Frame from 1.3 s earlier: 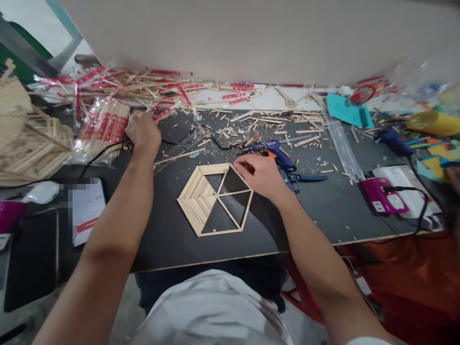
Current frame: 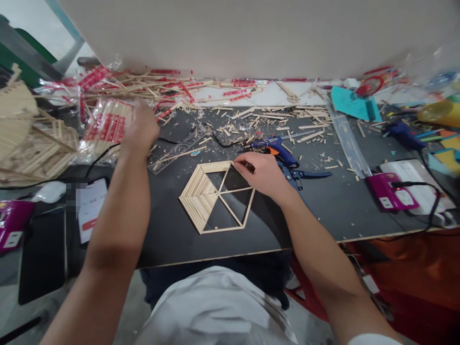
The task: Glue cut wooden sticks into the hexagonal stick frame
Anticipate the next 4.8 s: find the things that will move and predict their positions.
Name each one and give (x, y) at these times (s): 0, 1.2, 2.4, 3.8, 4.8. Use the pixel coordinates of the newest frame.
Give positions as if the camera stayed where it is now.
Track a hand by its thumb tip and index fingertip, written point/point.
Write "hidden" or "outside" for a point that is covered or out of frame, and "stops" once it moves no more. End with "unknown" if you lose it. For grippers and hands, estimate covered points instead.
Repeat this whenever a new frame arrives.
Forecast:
left hand: (160, 121)/(151, 113) (210, 166)/(221, 165) (212, 167)/(219, 171) (208, 163)/(212, 166) (212, 170)/(223, 170)
right hand: (236, 164)/(234, 167) (227, 161)/(227, 160) (227, 174)/(235, 169) (232, 173)/(240, 162) (235, 164)/(233, 162)

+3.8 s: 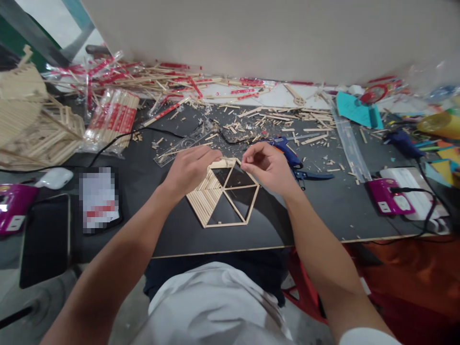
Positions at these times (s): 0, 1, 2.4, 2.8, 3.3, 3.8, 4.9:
short wooden stick: (224, 160) (234, 159) (203, 145) (220, 157) (221, 160) (225, 160) hidden
left hand: (216, 157)/(219, 161) (219, 165)/(229, 165) (195, 142)/(202, 144) (211, 156)/(216, 157) (215, 161)/(217, 164) (216, 160)/(219, 164) (192, 147)/(196, 145)
right hand: (240, 168)/(247, 159) (244, 159)/(241, 157) (241, 148)/(239, 144) (221, 150)/(222, 150) (229, 157)/(226, 157) (231, 156)/(230, 158) (303, 147)/(304, 149)

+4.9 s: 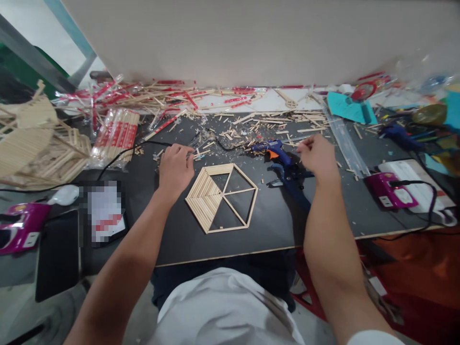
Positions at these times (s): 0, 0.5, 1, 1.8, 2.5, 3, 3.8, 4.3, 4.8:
longer wooden stick: (296, 146) (246, 150) (224, 167) (219, 172) stops
left hand: (191, 156)/(195, 155) (213, 163)/(215, 157) (215, 166)/(216, 167) (208, 167)/(210, 170) (211, 169)/(210, 170) (210, 169)/(210, 169) (213, 171)/(209, 169) stops
right hand: (299, 148)/(299, 150) (255, 150)/(258, 142) (232, 165)/(233, 168) (229, 172)/(229, 174) (228, 173)/(229, 175) (230, 173)/(229, 175) (229, 174)/(230, 178) (236, 175)/(233, 174) (235, 174)/(234, 176)

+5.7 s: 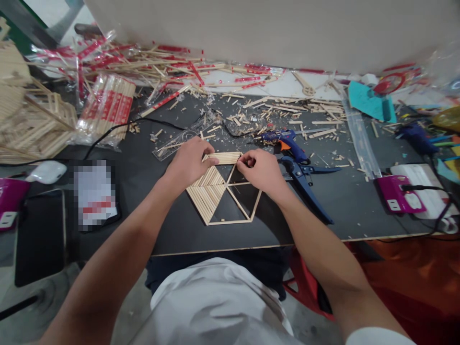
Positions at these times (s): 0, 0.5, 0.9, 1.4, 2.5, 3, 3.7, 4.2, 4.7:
longer wooden stick: (225, 160) (225, 160) (227, 160) (229, 159) (226, 145) (228, 158) (223, 159) stops
left hand: (216, 160)/(212, 157) (215, 160)/(212, 156) (225, 163)/(222, 166) (221, 163)/(221, 170) (227, 150)/(225, 151) (211, 144)/(211, 146) (213, 156)/(211, 156) (216, 161)/(211, 157) (216, 162)/(210, 157)
right hand: (239, 164)/(239, 167) (238, 164)/(239, 167) (238, 164)/(238, 166) (238, 164)/(239, 165) (227, 157)/(233, 148) (232, 159)/(230, 162) (233, 162)/(229, 166) (233, 163)/(231, 165) (237, 164)/(234, 163)

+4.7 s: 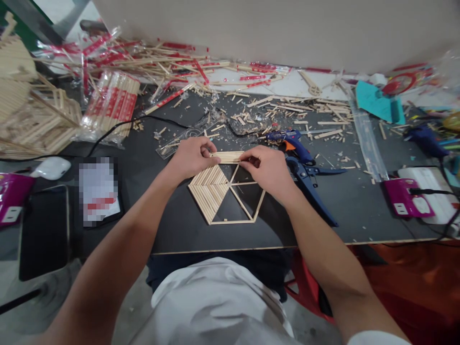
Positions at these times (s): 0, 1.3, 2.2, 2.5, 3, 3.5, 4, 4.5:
left hand: (219, 162)/(214, 156) (217, 157)/(214, 155) (217, 158)/(214, 155) (216, 157)/(214, 156) (216, 157)/(214, 155) (215, 157)/(214, 155) (216, 157)/(214, 155) (213, 154)/(215, 155)

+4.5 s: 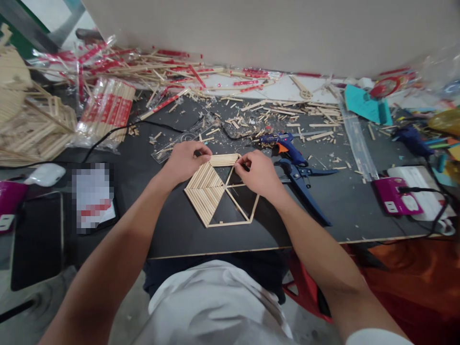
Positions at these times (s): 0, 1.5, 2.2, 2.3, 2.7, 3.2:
left hand: (208, 158)/(210, 159) (210, 157)/(212, 159) (224, 165)/(224, 167) (226, 164)/(226, 165) (226, 164)/(228, 166) (224, 163)/(225, 168)

